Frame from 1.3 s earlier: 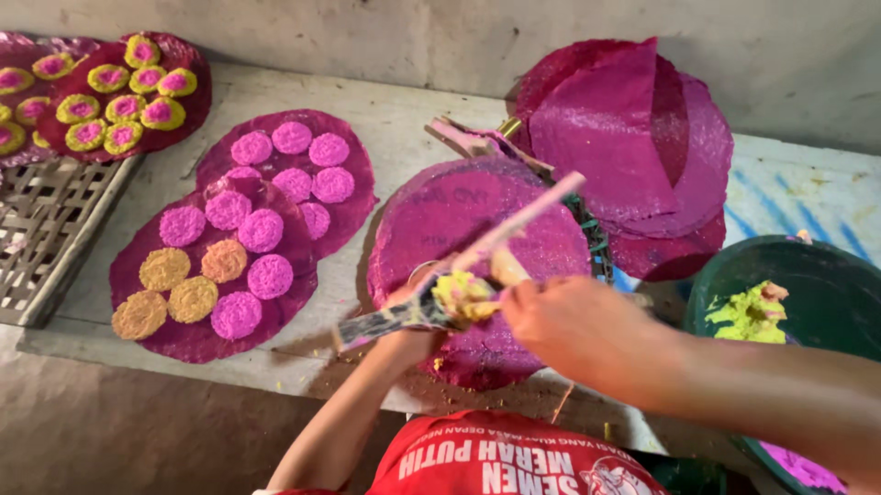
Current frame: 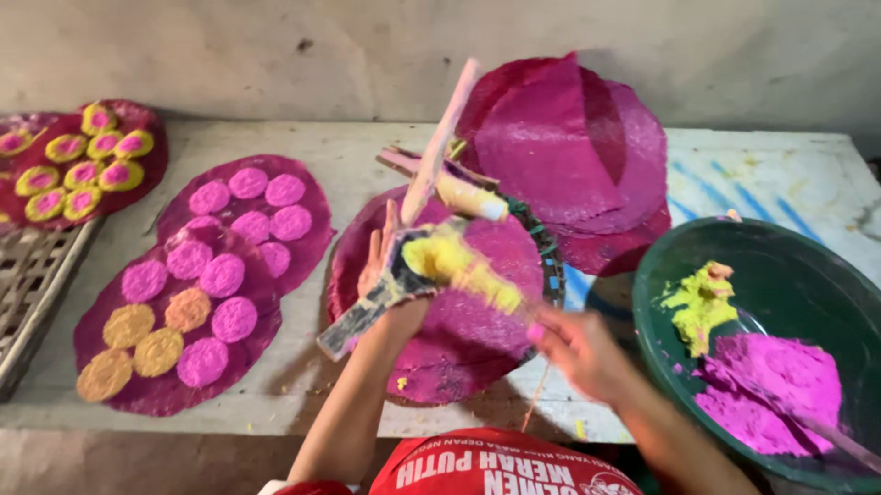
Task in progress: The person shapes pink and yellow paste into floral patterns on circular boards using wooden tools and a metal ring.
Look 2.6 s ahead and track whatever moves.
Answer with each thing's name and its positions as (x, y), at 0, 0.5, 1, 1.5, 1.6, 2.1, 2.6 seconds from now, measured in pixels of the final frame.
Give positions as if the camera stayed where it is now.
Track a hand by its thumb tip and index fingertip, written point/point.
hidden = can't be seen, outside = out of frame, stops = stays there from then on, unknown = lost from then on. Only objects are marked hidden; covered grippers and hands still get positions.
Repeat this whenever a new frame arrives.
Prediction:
dark wooden press mold with cup: (403, 272) (426, 245) (438, 303) (412, 360) (409, 384) (360, 333) (408, 303)
pink-stained wooden press plunger: (434, 168) (471, 164) (523, 221) (526, 307) (472, 377) (443, 303) (433, 267)
wooden stick with yellow paste: (520, 307) (674, 304) (721, 344) (736, 327) (736, 327) (736, 327) hidden
left hand: (436, 268)/(421, 223) (458, 251)/(458, 237) (478, 337)/(477, 303) (459, 398)/(462, 347) (435, 413)/(433, 373) (387, 372)/(401, 327) (306, 226)/(327, 228)
right hand: (531, 336)/(518, 324) (695, 341)/(689, 315) (690, 316)/(724, 262) (522, 348)/(522, 283) (481, 407)/(474, 384) (476, 336)/(465, 319) (516, 289)/(513, 330)

